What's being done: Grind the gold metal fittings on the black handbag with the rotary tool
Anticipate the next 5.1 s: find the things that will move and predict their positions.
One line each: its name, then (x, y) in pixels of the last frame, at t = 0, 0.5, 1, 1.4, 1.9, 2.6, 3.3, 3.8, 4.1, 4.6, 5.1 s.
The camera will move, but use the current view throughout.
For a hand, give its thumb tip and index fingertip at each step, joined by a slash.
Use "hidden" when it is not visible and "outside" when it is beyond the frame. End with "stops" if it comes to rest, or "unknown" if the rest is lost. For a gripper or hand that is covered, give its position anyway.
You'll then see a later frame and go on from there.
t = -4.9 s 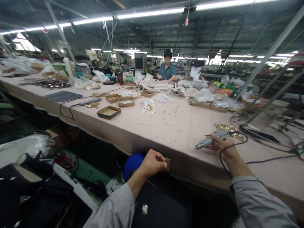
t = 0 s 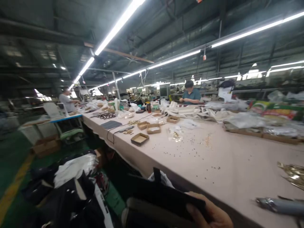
black handbag: hidden outside outside (197, 227) outside outside hidden hidden hidden outside outside
gold slotted metal plate: hidden hidden hidden hidden hidden hidden hidden outside (289, 181) (204, 204) (204, 213)

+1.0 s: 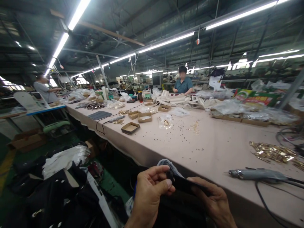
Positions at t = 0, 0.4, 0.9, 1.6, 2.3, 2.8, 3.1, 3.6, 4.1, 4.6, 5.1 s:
black handbag: (178, 204) (179, 200) (168, 205) (185, 201) hidden hidden hidden (179, 211) (178, 223) (179, 226) (180, 223)
gold slotted metal plate: hidden hidden hidden hidden hidden (302, 159) (256, 156) (186, 181) (184, 188) (181, 185) (184, 183)
left hand: (173, 180)/(169, 169) (162, 176)/(161, 176) (132, 167)/(129, 163) (182, 182)/(176, 177) unknown
right hand: (192, 187)/(190, 181) (193, 187)/(191, 181) (194, 190)/(192, 184) (195, 187)/(191, 183) (303, 156)/outside (295, 155)/(301, 160) (264, 156)/(260, 155) (188, 176)/(188, 176) (185, 184)/(184, 179) (186, 185)/(188, 187) (185, 191)/(188, 200)

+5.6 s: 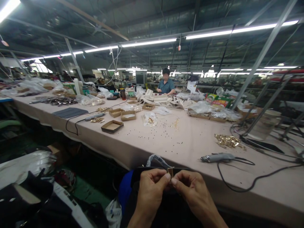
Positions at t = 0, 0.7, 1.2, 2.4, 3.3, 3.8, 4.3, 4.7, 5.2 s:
black handbag: (169, 206) (172, 209) (167, 208) (166, 214) (164, 192) (160, 186) (158, 183) (157, 183) (154, 184)
gold slotted metal plate: (170, 173) (171, 181) (168, 181) hidden (163, 159) hidden hidden hidden hidden
left hand: (173, 174)/(171, 174) (176, 178)/(173, 184) (174, 178)/(170, 187) (174, 180)/(167, 190) (162, 158)/(162, 155) (154, 152)/(157, 156) (152, 152)/(154, 157) (149, 153)/(152, 157) (146, 150)/(148, 157)
right hand: (171, 179)/(174, 189) (174, 189)/(178, 197) (170, 187)/(171, 201) (167, 192)/(170, 206) (161, 154)/(161, 157) (156, 153)/(155, 156) (151, 149)/(156, 155) (152, 151)/(153, 155) (149, 152)/(152, 157)

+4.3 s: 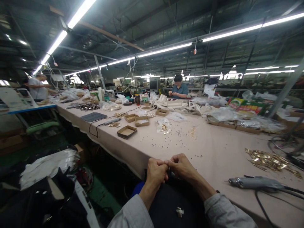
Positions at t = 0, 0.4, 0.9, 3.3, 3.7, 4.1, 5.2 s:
black handbag: (175, 205) (173, 205) (169, 206) hidden hidden (147, 188) (149, 214)
gold metal clasp frame: hidden hidden hidden hidden hidden (155, 178) (147, 179)
left hand: (166, 165)/(169, 171) (164, 166)/(166, 170) (160, 162)/(162, 171) unknown
right hand: (166, 161)/(171, 170) (167, 164)/(168, 169) (163, 164)/(166, 171) (164, 131)/(162, 131) unknown

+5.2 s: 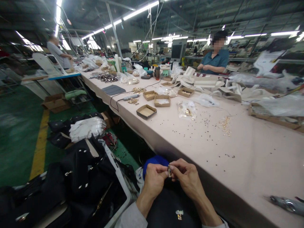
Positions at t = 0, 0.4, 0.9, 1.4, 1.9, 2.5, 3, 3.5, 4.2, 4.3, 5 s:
black handbag: (172, 208) (173, 210) (175, 210) (175, 210) (175, 210) (176, 214) (171, 213) (172, 213) (181, 220) (181, 220) (187, 222)
gold metal clasp frame: (170, 171) (170, 172) (170, 173) (170, 173) (170, 172) (169, 172) (169, 170) (169, 171) (172, 177) (172, 177) (174, 172)
right hand: (170, 165)/(169, 168) (171, 168)/(170, 166) (173, 177)/(169, 169) (173, 177)/(170, 172) (173, 177)/(170, 175) (173, 178)/(169, 173) (170, 175)/(168, 171) (171, 176)/(168, 171) (174, 169)/(173, 173) (172, 169)/(172, 174) (175, 165)/(175, 172)

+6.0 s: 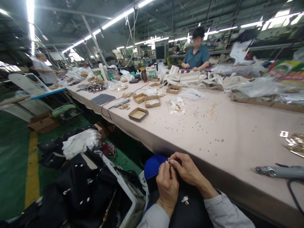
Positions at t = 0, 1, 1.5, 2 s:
black handbag: (184, 204) (182, 203) (186, 205) (181, 220)
gold metal clasp frame: (169, 161) (171, 163) (170, 167) (168, 173)
right hand: (172, 160)/(171, 164) (172, 159)/(173, 163) (184, 166)/(184, 162) (190, 191)/(189, 195)

